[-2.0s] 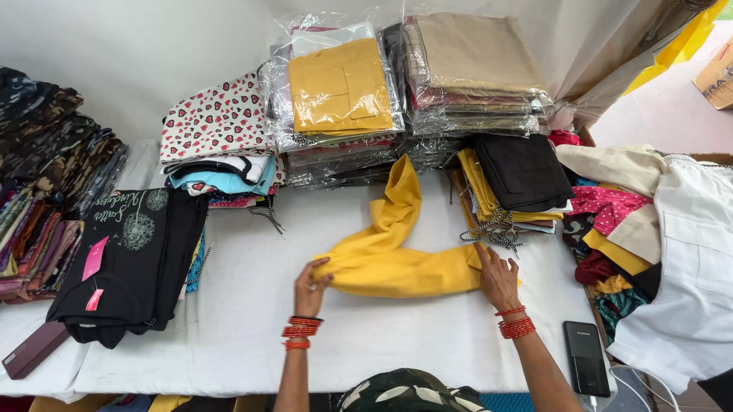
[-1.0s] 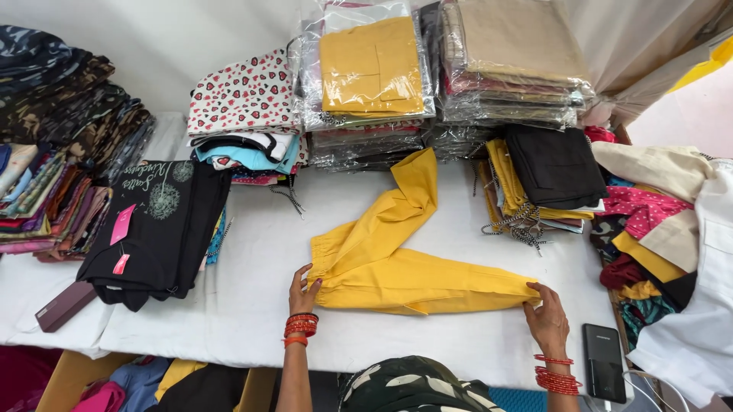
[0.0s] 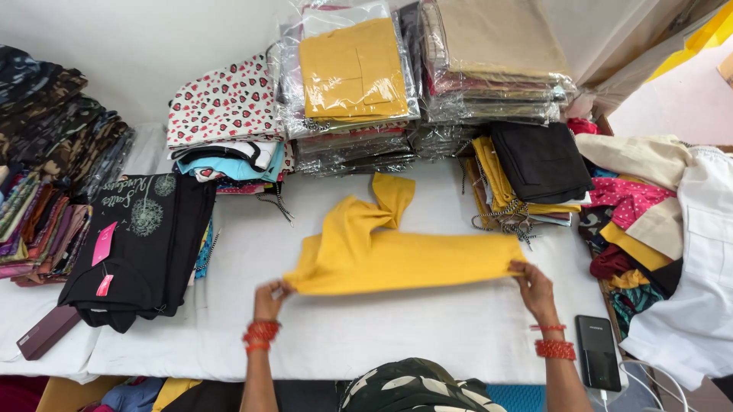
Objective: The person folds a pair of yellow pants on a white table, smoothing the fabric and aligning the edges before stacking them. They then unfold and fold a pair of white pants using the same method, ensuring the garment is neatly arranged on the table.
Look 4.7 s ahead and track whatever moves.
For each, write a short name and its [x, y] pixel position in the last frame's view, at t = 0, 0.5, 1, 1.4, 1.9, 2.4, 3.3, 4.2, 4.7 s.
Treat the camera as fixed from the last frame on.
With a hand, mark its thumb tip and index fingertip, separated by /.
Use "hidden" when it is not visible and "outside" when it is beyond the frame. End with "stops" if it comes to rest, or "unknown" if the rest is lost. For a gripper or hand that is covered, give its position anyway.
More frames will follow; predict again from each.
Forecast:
yellow pants: [389, 256] [393, 278] [398, 290] [398, 290] [398, 290] [398, 290] [396, 286] [405, 302] [405, 302]
left hand: [290, 291]/[290, 286] [294, 317]/[297, 316] [296, 297]/[301, 297] [417, 303]/[414, 280] [411, 309]/[408, 282] [361, 358]/[351, 328] [340, 341]/[326, 330] [262, 345]/[264, 331] [349, 258]/[353, 253]
right hand: [514, 274]/[512, 265] [525, 296]/[520, 286] [519, 310]/[512, 283] [420, 308]/[423, 282] [511, 282]/[528, 263] [435, 312]/[443, 281] [384, 215]/[407, 205] [436, 281]/[432, 269] [493, 281]/[502, 260]

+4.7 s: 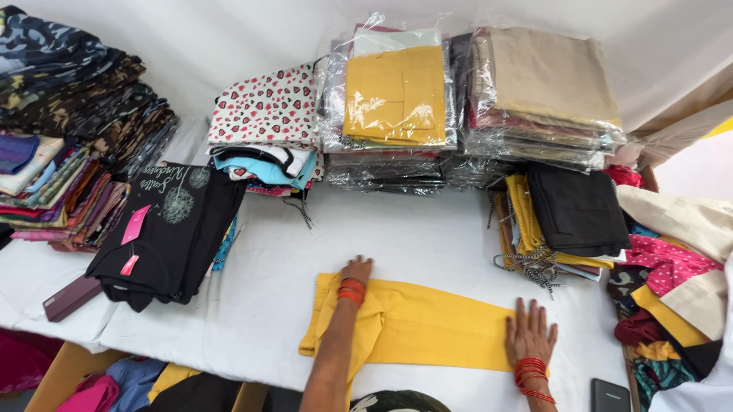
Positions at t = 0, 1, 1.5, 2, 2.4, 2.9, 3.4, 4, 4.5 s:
yellow pants: [412, 325] [412, 325] [412, 325] [412, 325] [412, 325] [408, 315] [411, 327] [417, 322] [424, 314]
left hand: [364, 266]/[368, 261] [354, 279]/[341, 265] [403, 300]/[384, 269] [391, 294]/[373, 263] [309, 353]/[285, 344] outside/[335, 406] [434, 410]/[438, 379] [338, 351]/[331, 324] [320, 337]/[324, 325]
right hand: [508, 316]/[520, 296] [517, 318]/[532, 299] [439, 313]/[449, 287] [530, 312]/[555, 296] [521, 336]/[549, 323] [473, 344]/[486, 324] [465, 333]/[433, 332] [469, 388]/[483, 362] [539, 321]/[560, 311]

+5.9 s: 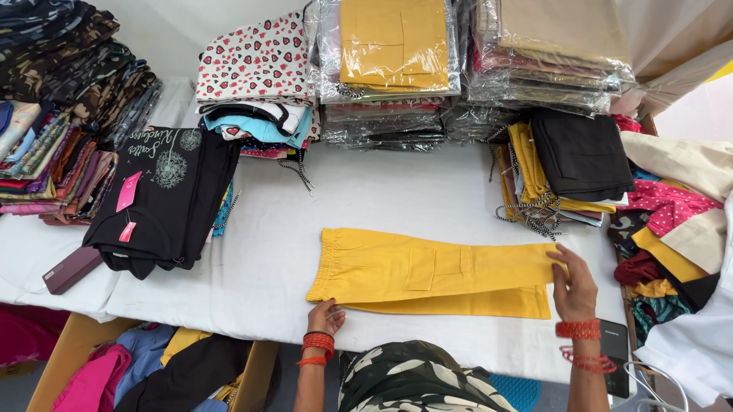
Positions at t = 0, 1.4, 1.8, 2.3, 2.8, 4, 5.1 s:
left hand: [331, 302]/[334, 302] [321, 286]/[315, 301] [398, 260]/[391, 239] [354, 255]/[347, 232] [353, 257]/[345, 236] [330, 298]/[310, 285] [390, 286]/[378, 257]
right hand: [555, 266]/[557, 250] [536, 277]/[547, 271] [405, 285]/[413, 256] [518, 267]/[540, 250] [540, 267]/[546, 257] [535, 305]/[547, 311] [495, 264]/[517, 246]

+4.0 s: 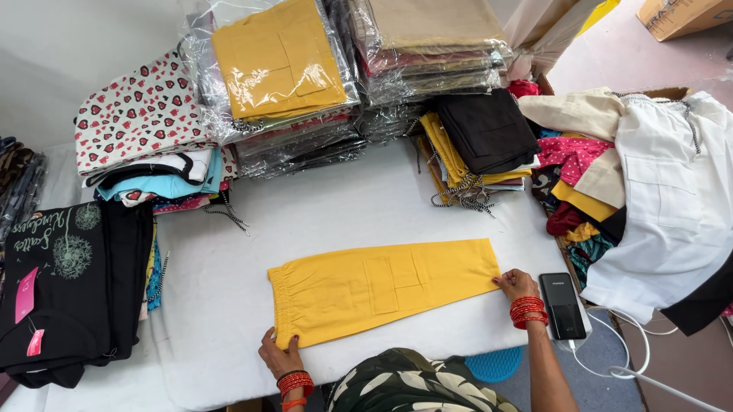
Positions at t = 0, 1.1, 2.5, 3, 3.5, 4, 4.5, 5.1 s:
yellow pants: [385, 286] [383, 286] [390, 294] [361, 227] [378, 274] [382, 292] stops
left hand: [295, 337]/[270, 330] [350, 307]/[330, 282] [288, 293]/[288, 286] [250, 277]/[256, 272] [279, 331]/[289, 325] [323, 301]/[318, 295] [330, 296]/[312, 274] [329, 297]/[313, 271]
right hand: [491, 279]/[503, 281] [445, 253]/[459, 230] [468, 262]/[464, 240] [483, 212]/[486, 207] [489, 262]/[489, 259] [455, 263]/[443, 251] [423, 265]/[431, 240] [454, 252]/[472, 229]

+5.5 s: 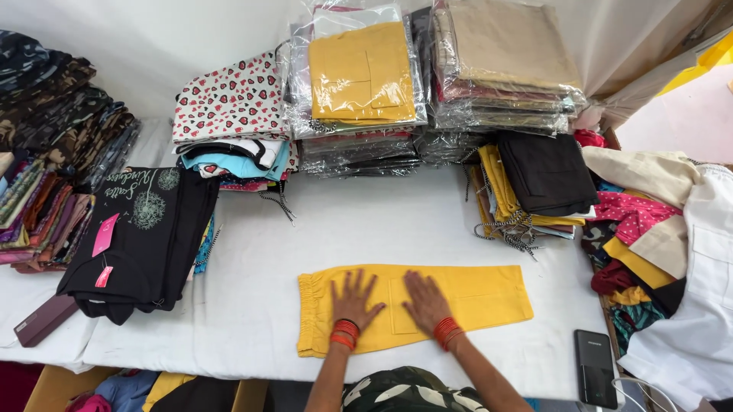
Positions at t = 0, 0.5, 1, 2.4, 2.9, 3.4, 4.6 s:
left hand: [383, 304]/[373, 276] [330, 296]/[318, 276] [385, 301]/[376, 275] [315, 298]/[318, 290] [290, 303]/[294, 303] [308, 284]/[292, 271] [390, 291]/[396, 288]
right hand: [401, 302]/[406, 274] [506, 283]/[527, 267] [414, 300]/[430, 269] [465, 323]/[479, 289] [534, 299]/[533, 293] [504, 281]/[512, 283] [464, 292]/[478, 269]

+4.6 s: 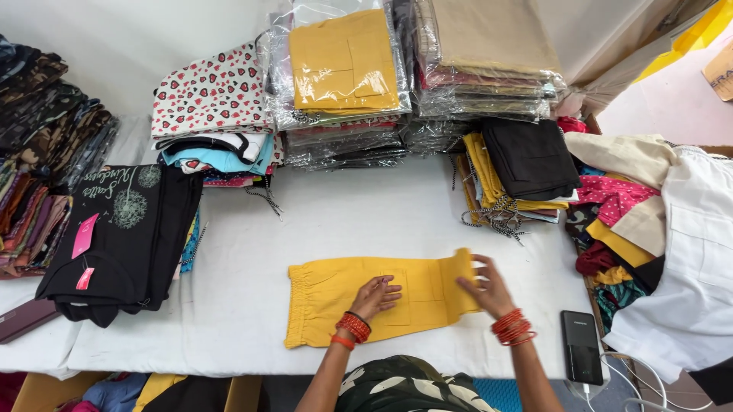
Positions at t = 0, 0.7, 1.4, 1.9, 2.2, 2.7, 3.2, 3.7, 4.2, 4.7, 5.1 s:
yellow pants: [395, 298] [375, 298] [370, 299] [370, 301] [371, 301] [400, 296] [385, 296] [379, 298] stops
left hand: [386, 281]/[391, 278] [398, 284]/[388, 266] [398, 308]/[395, 281] [382, 309]/[368, 288] [402, 320]/[386, 296] [444, 325]/[429, 290] [430, 328]/[420, 319] [382, 312]/[401, 318] [392, 310]/[406, 315] [408, 341]/[415, 347] [394, 316]/[387, 289]
right hand: [458, 280]/[472, 258] [431, 290]/[442, 265] [418, 294]/[432, 266] [431, 294]/[454, 280] [433, 291]/[440, 293] [448, 279]/[454, 276] [386, 286]/[395, 281] [349, 308]/[352, 299] [441, 285]/[445, 282] [423, 291]/[423, 278] [392, 305]/[396, 276]

